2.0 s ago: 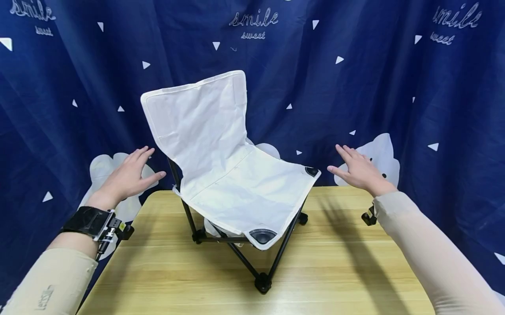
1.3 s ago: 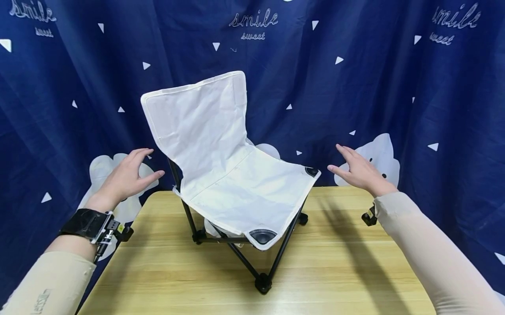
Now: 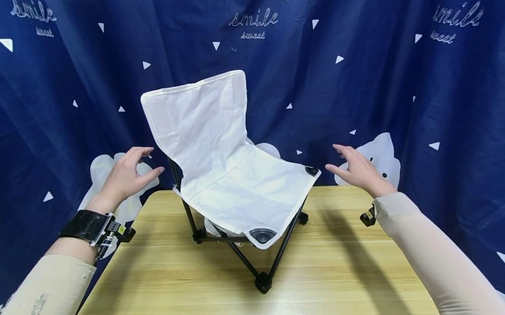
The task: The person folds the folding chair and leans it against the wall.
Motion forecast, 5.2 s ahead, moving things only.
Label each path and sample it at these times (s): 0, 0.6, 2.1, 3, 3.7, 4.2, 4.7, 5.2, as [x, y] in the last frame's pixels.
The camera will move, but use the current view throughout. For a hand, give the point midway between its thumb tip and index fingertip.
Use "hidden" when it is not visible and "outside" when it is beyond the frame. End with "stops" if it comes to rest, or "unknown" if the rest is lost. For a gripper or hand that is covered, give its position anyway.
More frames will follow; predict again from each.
left hand: [154, 160] [153, 160] [158, 160] [168, 163] [176, 168] [187, 173] [200, 180] [207, 186]
right hand: [330, 156] [327, 158] [327, 162] [324, 165] [322, 167] [322, 168] [320, 168] [318, 171]

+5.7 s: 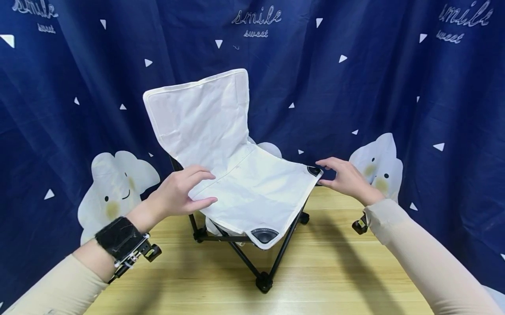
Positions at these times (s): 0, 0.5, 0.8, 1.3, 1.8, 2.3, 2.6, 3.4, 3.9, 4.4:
left hand: [213, 189] [215, 192] [218, 194] [221, 197] [224, 200] [232, 204] [236, 207] [247, 224] [252, 234] [258, 244]

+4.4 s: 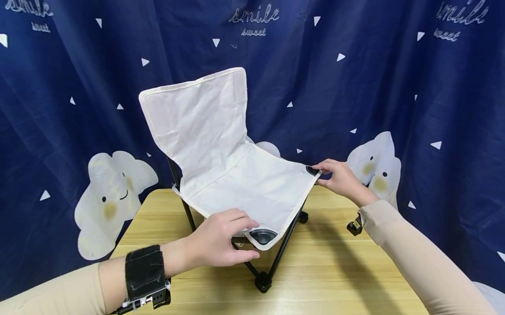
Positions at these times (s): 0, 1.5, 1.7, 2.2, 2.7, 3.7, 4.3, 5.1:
left hand: [257, 243] [261, 247] [262, 247] [264, 246] [262, 241] [260, 229] [258, 221] [258, 210]
right hand: [315, 175] [315, 176] [315, 175] [315, 174] [312, 171] [308, 168] [307, 166] [305, 162]

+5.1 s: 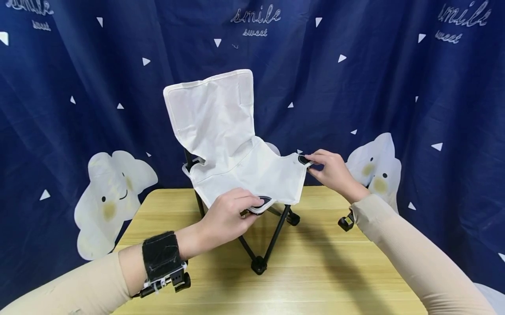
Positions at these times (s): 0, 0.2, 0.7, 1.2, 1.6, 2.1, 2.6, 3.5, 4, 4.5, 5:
white folding chair with black frame: [239, 169] [240, 168] [242, 167] [245, 165] [246, 164] [244, 165] [244, 165] [246, 163] [247, 161] stops
left hand: [260, 210] [261, 208] [260, 202] [262, 197] [262, 194] [263, 200] [263, 198] [263, 191] [262, 185] [261, 179] [259, 176]
right hand: [306, 163] [306, 162] [305, 160] [305, 158] [304, 157] [306, 159] [306, 159] [303, 157] [300, 156] [297, 155] [293, 155]

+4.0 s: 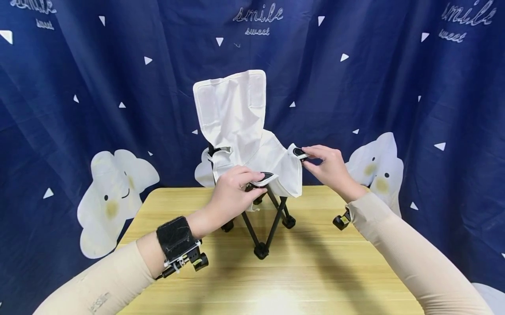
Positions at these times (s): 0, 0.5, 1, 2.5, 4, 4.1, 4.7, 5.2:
white folding chair with black frame: [250, 160] [252, 158] [252, 157] [255, 154] [255, 155] [254, 155] [255, 154] [258, 153]
left hand: [265, 184] [264, 178] [262, 174] [261, 164] [259, 165] [259, 165] [258, 163] [252, 160]
right hand: [303, 155] [300, 154] [295, 154] [283, 154] [284, 154] [284, 154] [283, 156] [279, 158]

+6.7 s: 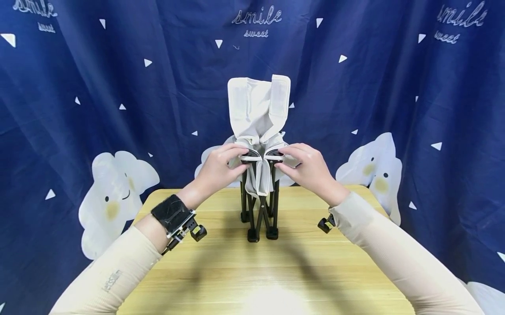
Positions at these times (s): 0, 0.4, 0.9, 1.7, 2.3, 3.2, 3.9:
left hand: [246, 157] [238, 158] [224, 160] [213, 171] [212, 185] [214, 200] [219, 211]
right hand: [277, 158] [283, 157] [293, 157] [306, 166] [305, 177] [303, 192] [301, 202]

